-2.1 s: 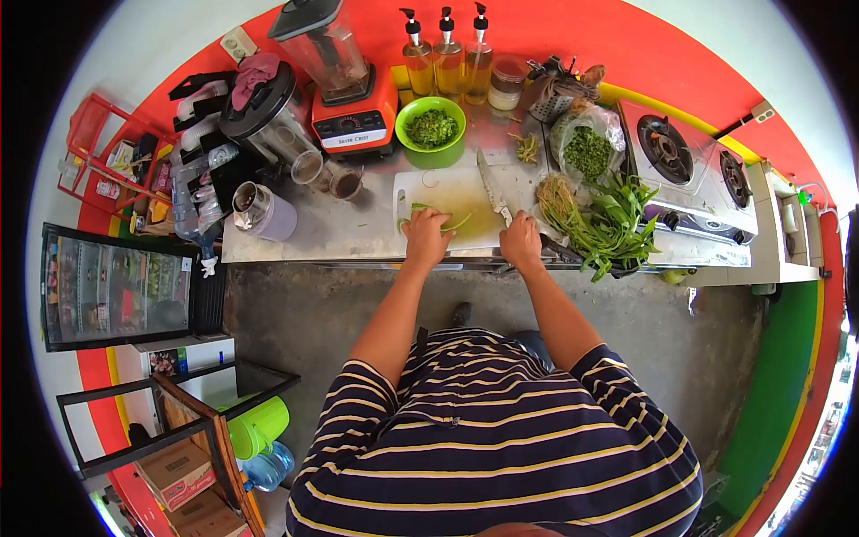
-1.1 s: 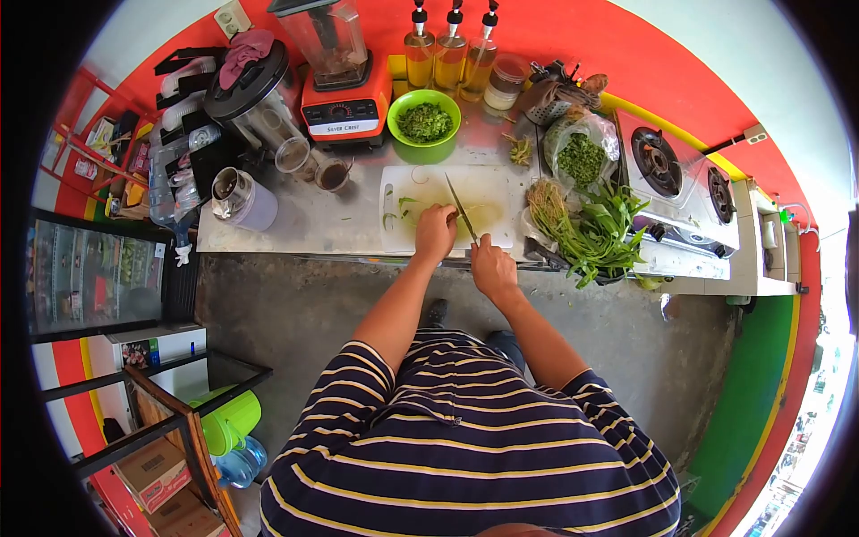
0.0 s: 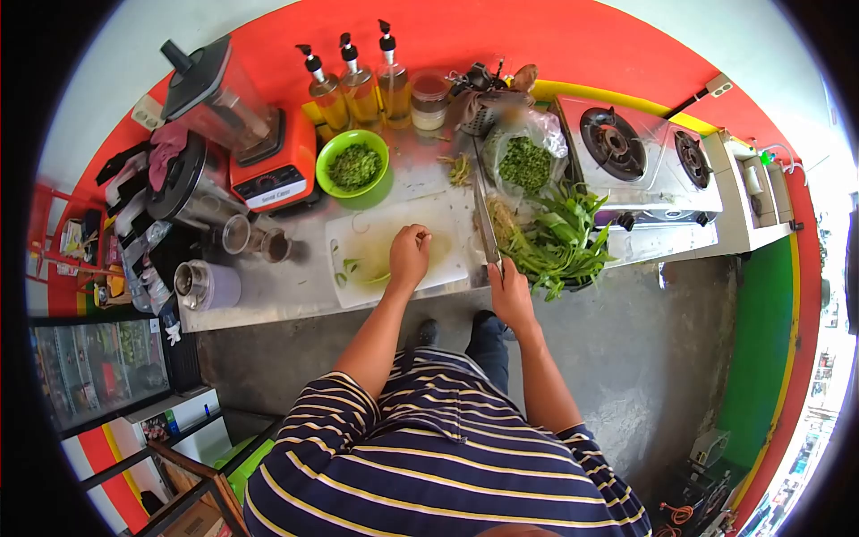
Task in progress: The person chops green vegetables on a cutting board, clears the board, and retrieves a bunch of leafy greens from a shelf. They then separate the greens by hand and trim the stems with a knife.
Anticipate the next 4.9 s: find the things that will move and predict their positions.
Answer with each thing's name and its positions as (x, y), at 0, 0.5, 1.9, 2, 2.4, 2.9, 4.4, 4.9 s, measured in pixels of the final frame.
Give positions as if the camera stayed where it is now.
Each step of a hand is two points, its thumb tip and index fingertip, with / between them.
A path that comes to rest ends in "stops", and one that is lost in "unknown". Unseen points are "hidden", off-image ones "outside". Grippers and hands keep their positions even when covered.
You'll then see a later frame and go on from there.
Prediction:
kitchen knife: (489, 234) (521, 213) (430, 234) (428, 229) (416, 226) (394, 224) (353, 244) (362, 258)
green vegetable stem: (378, 279) (378, 279) (355, 236) (367, 238) (405, 233) (401, 269) (385, 267) (376, 253)
left hand: (429, 235)/(427, 232) (457, 177)/(453, 177) (357, 252)/(352, 246) (372, 256)/(367, 247) (401, 271)/(397, 265) (389, 273)/(392, 257) (371, 262)/(377, 259) (370, 269)/(373, 267)
right hand: (491, 264)/(498, 264) (526, 249)/(526, 261) (421, 263)/(422, 266) (420, 260)/(415, 264) (406, 252)/(403, 260) (392, 265)/(400, 271) (385, 272)/(373, 250) (382, 278)/(373, 257)

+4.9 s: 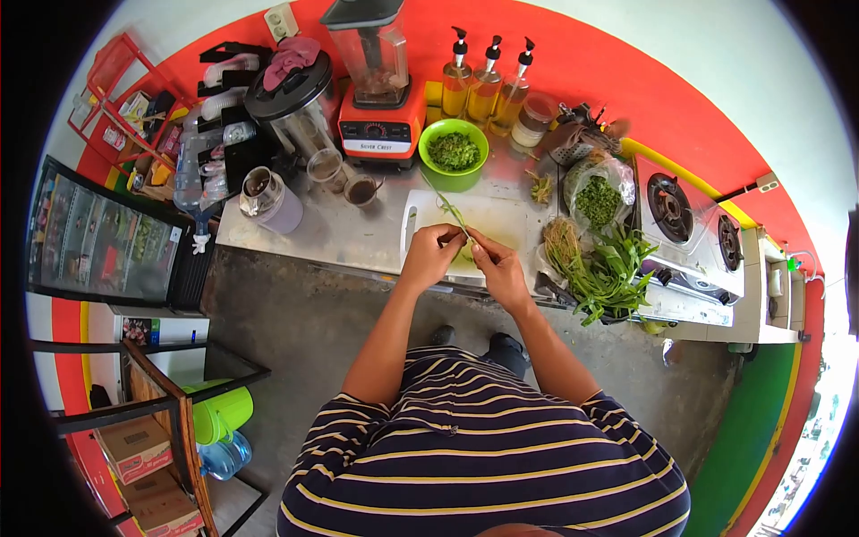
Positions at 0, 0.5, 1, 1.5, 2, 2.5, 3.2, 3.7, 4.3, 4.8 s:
kitchen knife: (459, 222) (472, 235) (477, 241) (514, 255) (482, 259) (443, 242) (511, 205) (482, 202) (445, 208) (435, 237)
green vegetable stem: (459, 228) (402, 239) (420, 235) (446, 198) (424, 211) (388, 236) (479, 201) (464, 219) (380, 250) (373, 241)
left hand: (463, 233)/(463, 234) (417, 246)/(418, 246) (424, 239)/(423, 238) (440, 205)/(438, 195) (416, 218)/(412, 213) (383, 241)/(378, 239) (468, 209)/(473, 194) (460, 222)/(464, 214) (390, 245)/(390, 240) (383, 244)/(383, 243)
right hand: (473, 244)/(468, 225) (478, 254)/(474, 246) (482, 259)/(481, 259) (512, 275)/(508, 278) (479, 276)/(476, 290) (441, 261)/(444, 273) (519, 235)/(498, 242) (490, 227)/(474, 218) (452, 225)/(446, 223) (446, 235)/(439, 247)

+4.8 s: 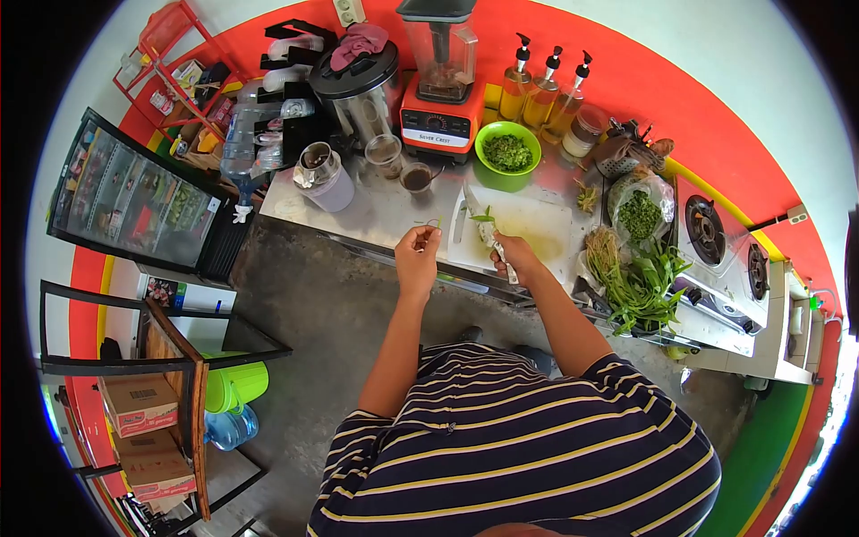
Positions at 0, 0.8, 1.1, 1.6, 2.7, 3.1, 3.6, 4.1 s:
kitchen knife: (485, 231) (516, 221) (492, 227) (531, 214) (608, 260) (576, 278) (566, 271) (560, 268)
green vegetable stem: (428, 224) (444, 240) (450, 239) (512, 223) (593, 226) stops
left hand: (438, 228)/(437, 228) (439, 222)/(442, 224) (442, 224)/(444, 224) (518, 194)/(518, 194) (601, 255)/(602, 255) (594, 254)/(592, 259) (589, 252)/(591, 253) (590, 253)/(590, 252)
right hand: (496, 230)/(487, 241) (515, 240)/(516, 251) (497, 249)/(502, 256) (520, 240)/(512, 248) (611, 303)/(611, 290) (592, 317)/(609, 282) (583, 311)/(597, 277) (578, 307)/(593, 272)

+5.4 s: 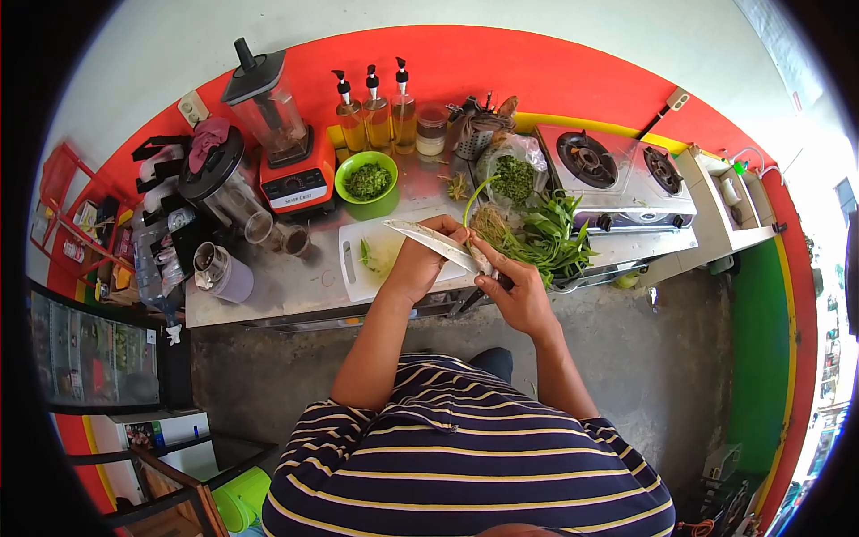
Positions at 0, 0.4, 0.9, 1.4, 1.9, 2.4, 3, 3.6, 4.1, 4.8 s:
kitchen knife: (444, 247) (446, 247) (440, 256) (440, 257) (437, 259) (435, 250) (428, 246) stops
green vegetable stem: (470, 203) (472, 204) (476, 213) (469, 216) (469, 222) (472, 218) (465, 219) (456, 217) (459, 220) (460, 227)
left hand: (464, 226)/(466, 234) (463, 232)/(470, 233) (460, 234)/(468, 235) (452, 232)/(459, 234) (457, 238)/(467, 243) (458, 237)/(467, 238) (453, 234)/(463, 237) (451, 230)/(459, 231) (452, 236)/(459, 239) (452, 240)/(459, 241)
right hand: (477, 279)/(478, 235) (478, 280)/(476, 240) (475, 289)/(474, 249) (475, 289)/(472, 252) (471, 290)/(471, 249) (469, 283)/(471, 243) (463, 277)/(468, 235) (457, 279)/(461, 235) stops

